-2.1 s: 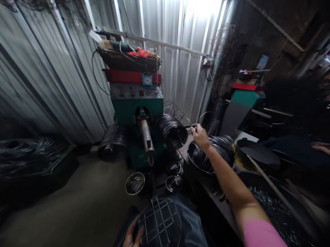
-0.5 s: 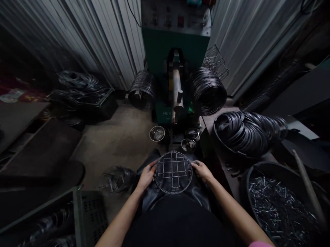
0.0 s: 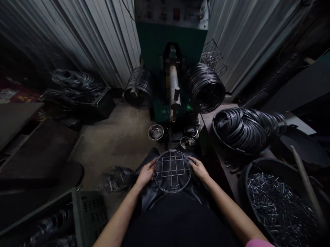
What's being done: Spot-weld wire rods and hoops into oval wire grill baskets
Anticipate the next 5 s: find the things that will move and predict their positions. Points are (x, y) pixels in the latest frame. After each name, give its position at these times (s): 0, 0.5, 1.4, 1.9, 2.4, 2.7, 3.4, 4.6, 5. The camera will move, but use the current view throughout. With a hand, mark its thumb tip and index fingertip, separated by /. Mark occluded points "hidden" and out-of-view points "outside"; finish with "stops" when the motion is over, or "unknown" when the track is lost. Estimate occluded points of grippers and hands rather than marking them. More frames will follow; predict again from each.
left hand: (157, 164)/(157, 158) (157, 166)/(157, 159) (154, 178)/(155, 163) (156, 173)/(156, 162) (155, 170)/(155, 161) (155, 171)/(156, 162) (156, 184)/(155, 163) (156, 169)/(157, 160) unknown
right hand: (188, 161)/(185, 157) (188, 165)/(185, 158) (188, 169)/(185, 160) unknown

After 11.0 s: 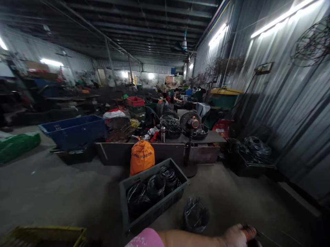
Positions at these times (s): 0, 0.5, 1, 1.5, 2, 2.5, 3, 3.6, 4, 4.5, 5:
left hand: (257, 226)/(252, 230) outside outside outside outside outside outside outside outside outside outside

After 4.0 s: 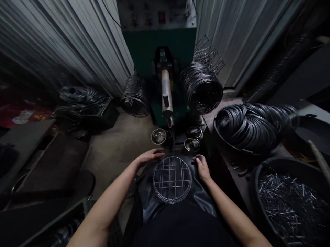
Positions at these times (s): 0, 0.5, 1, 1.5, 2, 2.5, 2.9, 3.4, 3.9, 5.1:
round wire grill basket: (172, 180) (171, 183) (166, 176) (171, 163) (174, 157) (174, 158) (174, 155) (174, 147) (169, 140) (170, 132)
thin wire hoop: (172, 179) (171, 182) (166, 180) (171, 166) (174, 159) (174, 161) (174, 157) (174, 149) (169, 142) (170, 134)
left hand: (165, 154)/(165, 149) (170, 169)/(176, 161) (159, 182)/(157, 155) (165, 168)/(164, 150) (169, 165)/(171, 148) (169, 164)/(169, 148) (168, 161)/(169, 145) (167, 153)/(166, 137) (167, 142)/(165, 129) (167, 131)/(165, 119)
right hand: (197, 159)/(197, 157) (203, 158)/(201, 158) (203, 166)/(201, 163) (198, 169)/(196, 168) (180, 158)/(179, 156) (178, 168)/(173, 162) (176, 162)/(173, 160) (173, 153)/(170, 151) (171, 140)/(169, 140) (178, 127)/(176, 129)

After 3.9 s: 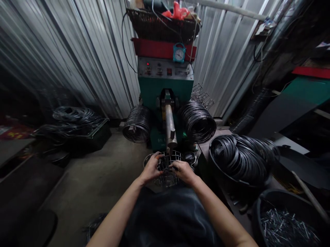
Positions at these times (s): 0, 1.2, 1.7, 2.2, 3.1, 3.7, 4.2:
round wire grill basket: (168, 169) (169, 160) (169, 159) (168, 159) (170, 180) (170, 175) (169, 170)
thin wire hoop: (168, 172) (169, 162) (168, 161) (168, 161) (170, 183) (170, 177) (169, 172)
left hand: (165, 172)/(164, 156) (165, 159)/(164, 147) (166, 158)/(166, 145) (158, 168)/(157, 146) (166, 187)/(168, 170) (166, 180)/(165, 165) (165, 171)/(166, 159)
right hand: (171, 169)/(168, 169) (177, 156)/(175, 157) (194, 186)/(193, 185) (205, 186)/(204, 184) (178, 181)/(174, 176) (174, 181)/(169, 178) (174, 171)/(168, 169)

